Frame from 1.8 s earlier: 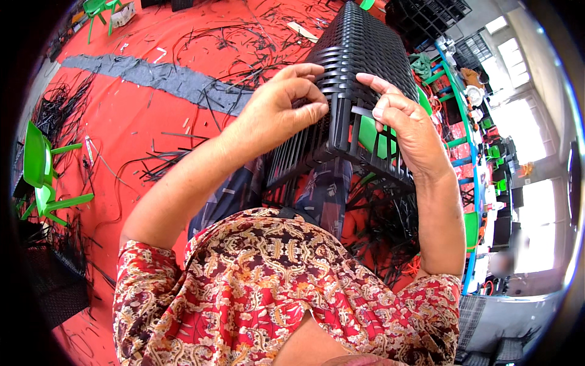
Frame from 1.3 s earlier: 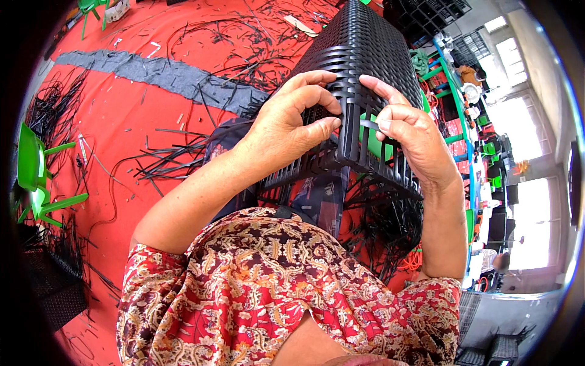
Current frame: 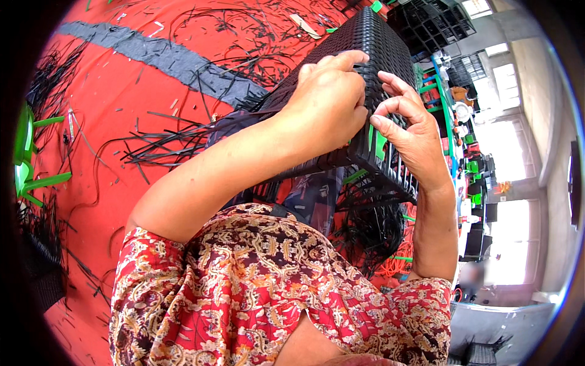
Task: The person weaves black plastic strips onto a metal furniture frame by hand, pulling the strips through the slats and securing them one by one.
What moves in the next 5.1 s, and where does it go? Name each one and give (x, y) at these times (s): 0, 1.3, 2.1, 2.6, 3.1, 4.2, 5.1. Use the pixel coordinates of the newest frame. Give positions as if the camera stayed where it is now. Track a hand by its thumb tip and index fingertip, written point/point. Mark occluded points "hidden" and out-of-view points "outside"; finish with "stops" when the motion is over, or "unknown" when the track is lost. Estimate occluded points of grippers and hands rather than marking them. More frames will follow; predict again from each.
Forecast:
black plastic weaving strip: (369, 115) (359, 94) (346, 132) (338, 124) (292, 94) (345, 114) hidden
left hand: (357, 105)/(350, 101) (330, 131)/(333, 116) (132, 56)/(133, 52) (227, 44)/(220, 51) (82, 52)/(75, 59) (297, 90)/(308, 82) (259, 54)/(267, 44)
right hand: (374, 121)/(379, 113) (367, 93)/(374, 114) (412, 198)/(419, 180) (392, 172)/(393, 169) (394, 146)/(396, 138) (378, 146)/(383, 138) (391, 140)/(392, 116)

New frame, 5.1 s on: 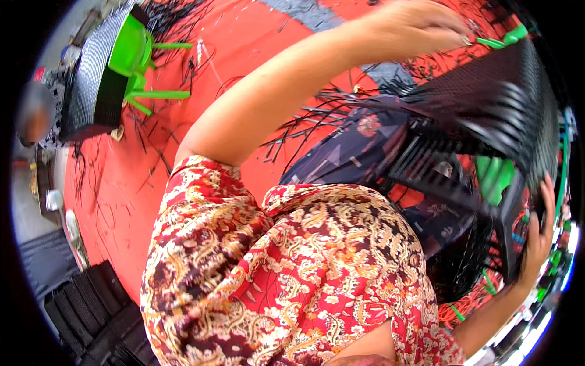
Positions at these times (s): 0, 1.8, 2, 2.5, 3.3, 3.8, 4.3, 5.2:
long black plastic strip: hidden (173, 134) (173, 134) (173, 134) (212, 100) (188, 176) (147, 299) hidden
left hand: (454, 50)/(458, 40) (263, 186)/(265, 183) (227, 152)/(224, 147) (212, 148)/(207, 145) (249, 164)/(244, 166) (214, 210)/(212, 215) (159, 318)/(162, 321) unknown
right hand: (533, 213)/(543, 185) (553, 215)/(561, 196) (558, 208)/(564, 190) unknown

